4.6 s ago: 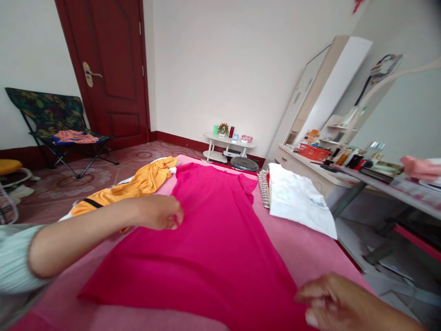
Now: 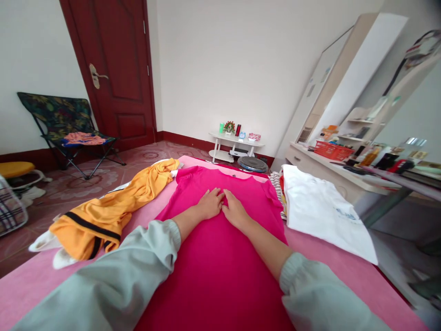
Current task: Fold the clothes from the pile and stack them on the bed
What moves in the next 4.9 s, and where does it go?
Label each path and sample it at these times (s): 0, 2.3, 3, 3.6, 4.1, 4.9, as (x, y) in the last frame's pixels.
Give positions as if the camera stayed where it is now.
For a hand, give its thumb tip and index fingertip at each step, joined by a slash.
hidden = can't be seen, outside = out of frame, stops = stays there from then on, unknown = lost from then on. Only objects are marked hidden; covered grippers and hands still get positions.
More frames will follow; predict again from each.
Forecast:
magenta T-shirt: (220, 241) (212, 241) (203, 260) (202, 249) (226, 245) (227, 238)
right hand: (225, 205)/(224, 191) (236, 209)/(239, 201) (228, 205)/(225, 200) (209, 180)/(210, 177) (232, 186)/(232, 183) (231, 179)/(232, 171)

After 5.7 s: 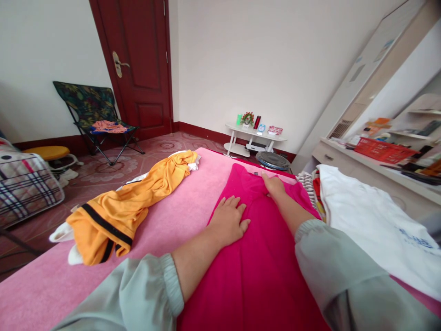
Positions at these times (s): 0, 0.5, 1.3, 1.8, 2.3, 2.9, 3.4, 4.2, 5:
magenta T-shirt: (254, 244) (255, 245) (251, 254) (250, 253) (254, 271) (262, 298) (261, 279) (262, 274) (252, 258)
left hand: (250, 221)/(247, 206) (255, 230)/(255, 215) (252, 231)/(262, 234) (252, 231)/(262, 234) (256, 235)/(250, 208) unknown
right hand: (260, 175)/(263, 184) (265, 184)/(269, 173) (220, 174)/(210, 182) (253, 194)/(257, 186) (272, 216)/(278, 205) (274, 224)/(279, 212) (276, 218)/(263, 207) (273, 214)/(263, 202) (268, 211)/(263, 197)

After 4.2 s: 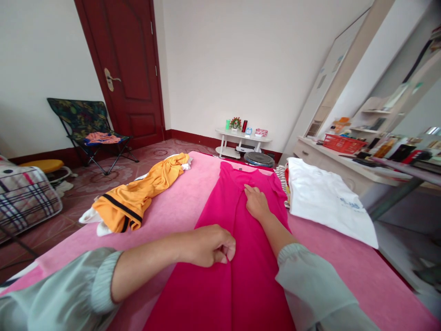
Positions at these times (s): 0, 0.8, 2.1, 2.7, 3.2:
magenta T-shirt: (240, 234) (235, 230) (239, 232) (241, 246) (245, 245)
left hand: (221, 260)/(227, 265) (221, 192)/(220, 190) (235, 207)/(235, 193) (237, 201)/(242, 188) (244, 186)/(245, 187)
right hand: (251, 197)/(243, 189) (246, 194)/(242, 185) (254, 178)/(255, 168) (314, 312)/(330, 313) (312, 328)/outside

